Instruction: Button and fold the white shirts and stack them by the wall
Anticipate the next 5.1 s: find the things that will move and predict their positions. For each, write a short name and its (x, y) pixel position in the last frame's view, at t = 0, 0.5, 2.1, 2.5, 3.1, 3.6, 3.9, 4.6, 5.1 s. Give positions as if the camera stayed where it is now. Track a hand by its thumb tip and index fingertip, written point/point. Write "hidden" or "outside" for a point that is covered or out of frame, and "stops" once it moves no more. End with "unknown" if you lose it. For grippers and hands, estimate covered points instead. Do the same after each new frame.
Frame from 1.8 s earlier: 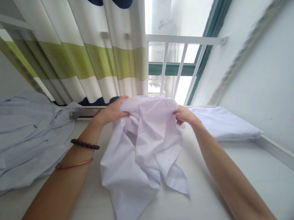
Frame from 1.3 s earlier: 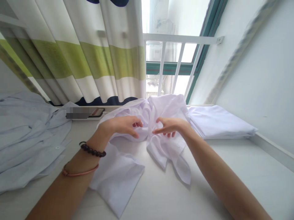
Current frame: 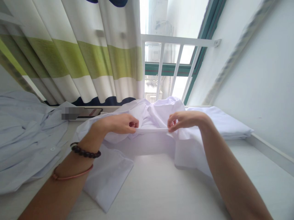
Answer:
white button-up shirt: (151, 131) (150, 135) (150, 147) (148, 148) (150, 150) (150, 150) (150, 151) (150, 151) (150, 154)
left hand: (133, 130)/(133, 132) (129, 117)/(132, 116) unknown
right hand: (169, 133)/(170, 131) (173, 130)/(172, 129) (158, 148)/(161, 144) (158, 148)/(163, 143) (160, 146)/(160, 145) (151, 136)/(154, 137) (150, 137)/(154, 137) (154, 132)/(152, 127) (164, 137)/(158, 135)

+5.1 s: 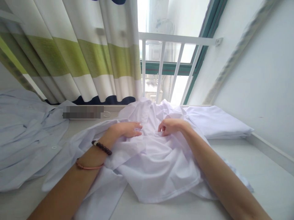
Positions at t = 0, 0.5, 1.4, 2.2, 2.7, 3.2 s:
white button-up shirt: (149, 153) (152, 160) (148, 164) (148, 163) (148, 162) (146, 154)
left hand: (142, 134)/(142, 129) (144, 125)/(145, 118) (139, 123)/(134, 129) (137, 117)/(129, 119) (129, 110)/(120, 110) (129, 111)/(130, 107)
right hand: (163, 136)/(158, 134) (160, 116)/(158, 111) (159, 131)/(161, 131) (162, 139)/(163, 140) (159, 139)/(163, 141) (159, 113)/(164, 113)

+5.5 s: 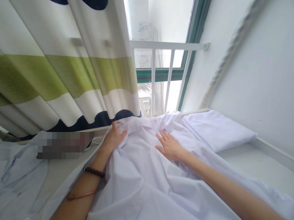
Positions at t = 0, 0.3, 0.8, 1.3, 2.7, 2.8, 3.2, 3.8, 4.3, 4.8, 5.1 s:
white button-up shirt: (147, 171) (156, 173) (157, 178) (153, 165) (160, 172) (160, 170) (159, 173) (162, 179) (160, 178) (164, 176) (164, 177)
left hand: (126, 129)/(123, 122) (133, 135)/(136, 128) (135, 134)/(132, 131) (131, 108)/(136, 118) (137, 131)/(134, 133) (139, 129)/(135, 130) (144, 133)/(141, 131) (150, 138)/(142, 130) (148, 136)/(143, 129) (144, 137)/(140, 129) (145, 136)/(143, 136)
right hand: (156, 145)/(157, 134) (164, 125)/(167, 123) (168, 131)/(166, 128) (158, 126)/(157, 128) (169, 117)/(171, 111) unknown

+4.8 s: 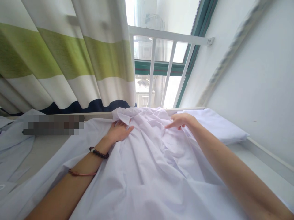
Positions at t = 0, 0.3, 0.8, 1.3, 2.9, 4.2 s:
white button-up shirt: (147, 166) (145, 166) (138, 173) (145, 170) (140, 173) (142, 172)
left hand: (132, 126)/(130, 119) (132, 126)/(131, 126) (132, 124)/(135, 126) (140, 132)/(148, 130) (155, 152)/(150, 144) (143, 127)/(142, 119)
right hand: (165, 129)/(169, 124) (165, 118)/(165, 116) (154, 144)/(139, 140) (159, 138)/(157, 137) (171, 181)/(173, 174) (214, 100)/(216, 108)

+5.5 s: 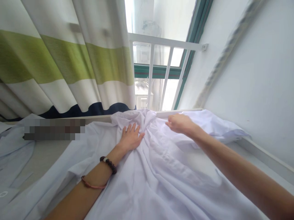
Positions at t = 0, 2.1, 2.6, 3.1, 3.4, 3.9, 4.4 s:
white button-up shirt: (142, 168) (140, 157) (142, 167) (139, 172) (140, 171) (140, 168) (140, 166)
left hand: (143, 133)/(139, 127) (133, 119)/(127, 123) unknown

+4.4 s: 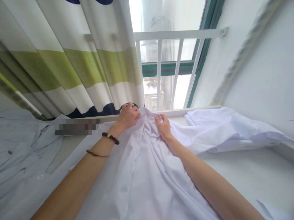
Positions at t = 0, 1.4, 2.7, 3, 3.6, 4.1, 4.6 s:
white button-up shirt: (147, 165) (149, 172) stops
left hand: (140, 116)/(142, 117) (144, 127)/(143, 126) stops
right hand: (156, 116)/(156, 117) (148, 126)/(145, 124) (148, 126)/(144, 127) stops

